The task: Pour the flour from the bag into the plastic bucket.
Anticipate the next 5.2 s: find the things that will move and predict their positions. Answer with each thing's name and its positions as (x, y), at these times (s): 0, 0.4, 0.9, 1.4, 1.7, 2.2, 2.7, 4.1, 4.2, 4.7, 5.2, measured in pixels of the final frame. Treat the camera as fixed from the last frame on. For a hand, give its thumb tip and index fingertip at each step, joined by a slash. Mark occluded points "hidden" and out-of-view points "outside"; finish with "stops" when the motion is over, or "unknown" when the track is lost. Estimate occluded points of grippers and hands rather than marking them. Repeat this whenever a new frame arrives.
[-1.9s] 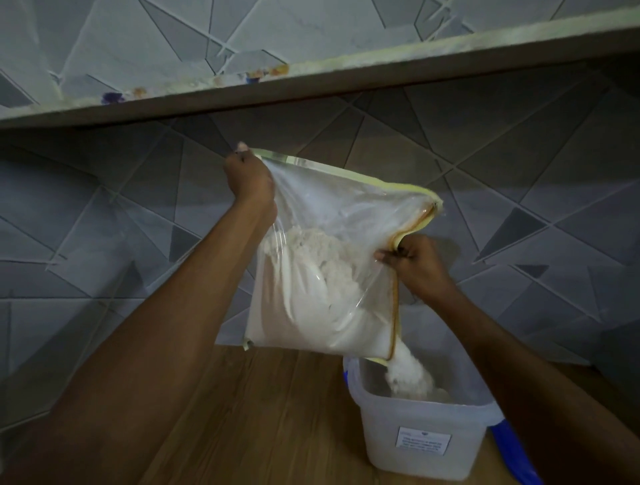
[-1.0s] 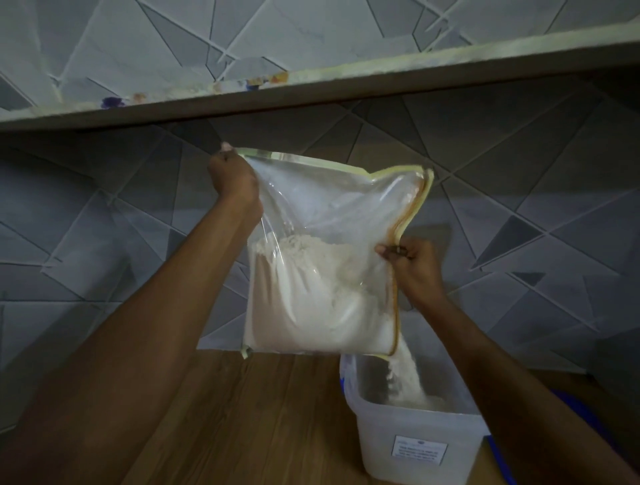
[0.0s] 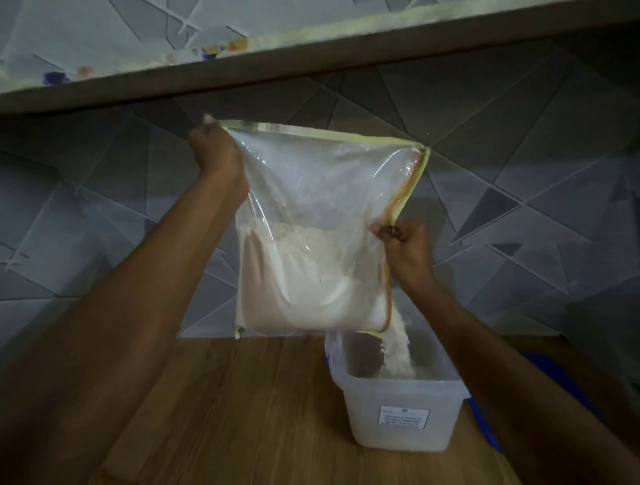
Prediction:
left hand: (208, 117)/(219, 128) (215, 126)/(223, 135) (219, 116)/(233, 127) (221, 113)/(238, 121) (215, 105)/(231, 116) (214, 105)/(235, 117) (218, 97)/(237, 111) (238, 88)/(254, 101) (242, 87)/(262, 100) (238, 89)/(255, 101) (221, 98)/(236, 115)
right hand: (368, 227)/(386, 247) (363, 238)/(379, 254) (357, 243)/(365, 251) (361, 243)/(365, 241) (369, 236)/(375, 244) (369, 235)/(377, 248) (374, 226)/(386, 245) (362, 244)/(363, 240) (356, 249)/(357, 246) (360, 240)/(357, 236) (366, 240)/(373, 243)

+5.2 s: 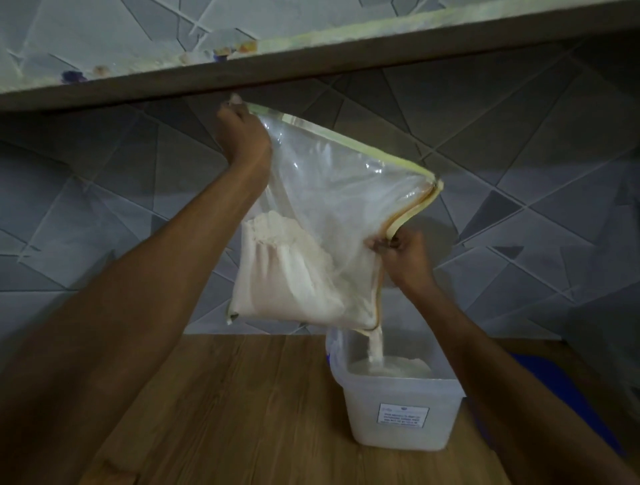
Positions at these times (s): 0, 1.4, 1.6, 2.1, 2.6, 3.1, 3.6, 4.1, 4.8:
clear zip bag with yellow edges: (315, 225) (325, 229) (324, 226) (320, 232) (324, 238) (327, 242) (341, 236) (331, 240) (328, 247)
left hand: (231, 99)/(244, 116) (233, 95)/(248, 112) (227, 89)/(248, 106) (225, 94)/(242, 112) (236, 101)/(252, 119) (244, 102)/(261, 123) (246, 119)/(257, 134) (243, 122)/(244, 139) (261, 123)/(256, 127)
right hand: (369, 240)/(375, 243) (384, 244)/(393, 251) (384, 239)/(390, 238) (394, 196)/(440, 168) (312, 147)/(323, 135) (307, 132)/(308, 145) (306, 132)/(303, 146) (301, 139)/(294, 154) (305, 141)/(298, 150)

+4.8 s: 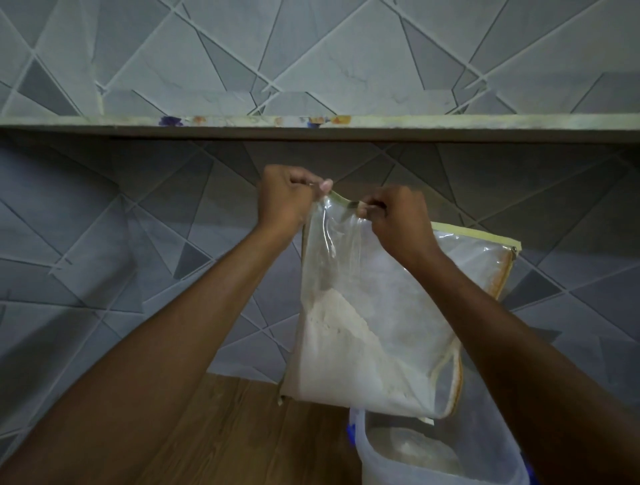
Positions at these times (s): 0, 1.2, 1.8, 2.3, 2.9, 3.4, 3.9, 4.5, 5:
clear zip bag with yellow edges: (380, 312) (372, 318) (388, 313) (414, 310) (420, 313) (418, 311) (418, 313) (421, 311) (419, 308)
left hand: (331, 183)/(326, 186) (268, 334)/(274, 341) (281, 375)/(296, 371) (268, 344)/(290, 338) (281, 336)/(296, 333) (277, 333)/(295, 332) (279, 329)/(294, 328) (280, 330)/(302, 328) (277, 327)/(299, 326)
right hand: (370, 205)/(360, 212) (328, 208)/(332, 217) (349, 205)/(352, 213) (395, 202)/(396, 207) (405, 201)/(406, 211) (405, 204)/(406, 210) (412, 206)/(416, 215) (416, 207)/(432, 208) (416, 199)/(420, 210)

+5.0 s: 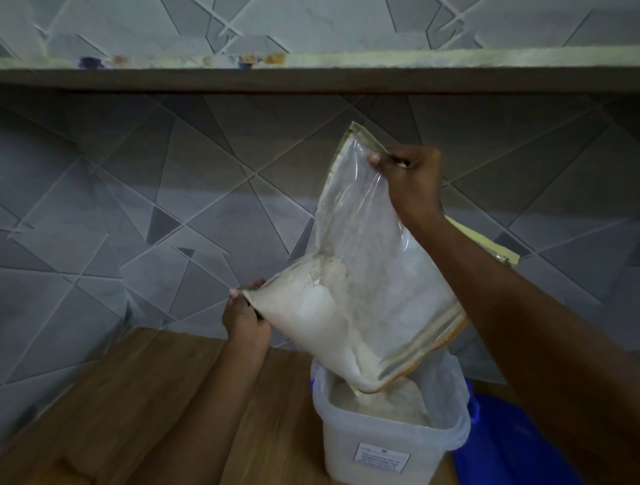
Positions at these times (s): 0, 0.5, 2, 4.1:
clear zip bag with yellow edges: (375, 268) (375, 270) (375, 266) (390, 263)
left hand: (239, 289)/(261, 288) (237, 286)/(259, 286) (241, 288)/(249, 287) (243, 277)/(248, 280)
right hand: (370, 153)/(372, 165) (372, 156)/(381, 170) (390, 156)/(394, 166) (427, 155)/(429, 152)

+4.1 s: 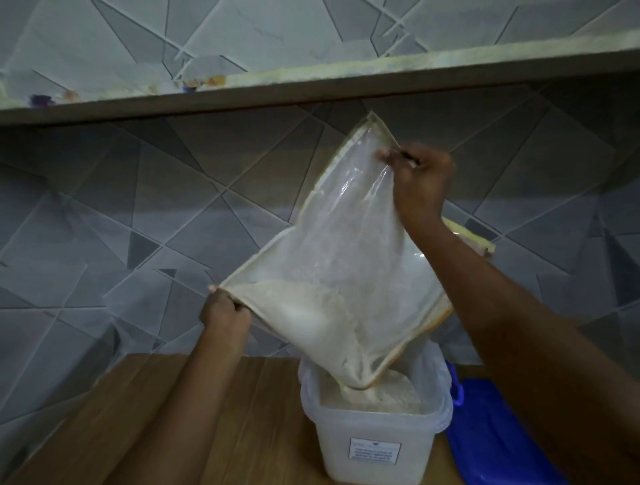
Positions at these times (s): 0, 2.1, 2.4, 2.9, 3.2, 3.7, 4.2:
clear zip bag with yellow edges: (358, 260) (366, 264) (366, 255) (372, 249) (376, 255) (379, 246) (388, 244)
left hand: (220, 290)/(227, 293) (239, 279)/(245, 270) (232, 247)/(246, 251) (234, 248)/(246, 242) (226, 247)/(241, 244) (229, 236)/(240, 238) (239, 230)/(251, 232)
right hand: (375, 155)/(377, 152) (382, 160)/(385, 157) (394, 148)/(398, 156) (425, 139)/(432, 144) (419, 148)/(430, 158) (439, 147)/(459, 160) (455, 141)/(480, 156)

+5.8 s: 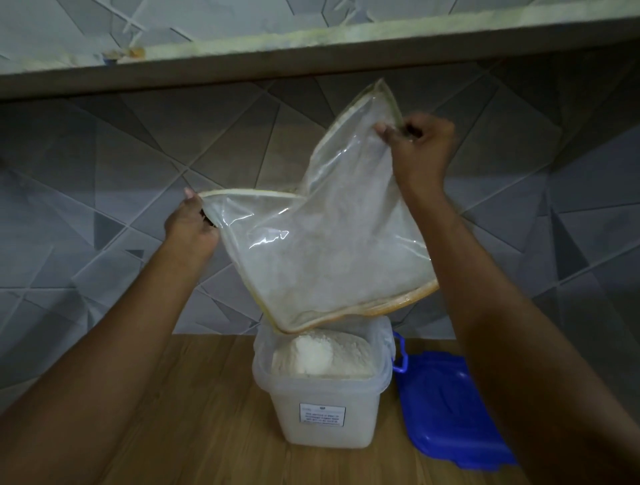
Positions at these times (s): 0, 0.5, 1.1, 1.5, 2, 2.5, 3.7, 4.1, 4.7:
clear zip bag with yellow edges: (340, 222) (329, 209) (321, 206) (318, 202) (323, 197) (316, 197) (317, 199) (310, 197) (237, 225)
left hand: (196, 189)/(209, 195) (186, 196)/(199, 202) (172, 208)/(183, 209) (171, 191)/(167, 192) (248, 165)/(251, 166) (244, 157)/(248, 153) (240, 147)/(242, 158) (227, 157)/(229, 168) (140, 239)/(145, 243)
right hand: (381, 122)/(393, 135) (370, 114)/(378, 117) (361, 111)/(367, 114) (350, 103)/(356, 102) (346, 91)/(355, 92) (352, 95)/(363, 97) (402, 235)/(425, 226) (364, 216)/(391, 208) (302, 193)/(314, 172)

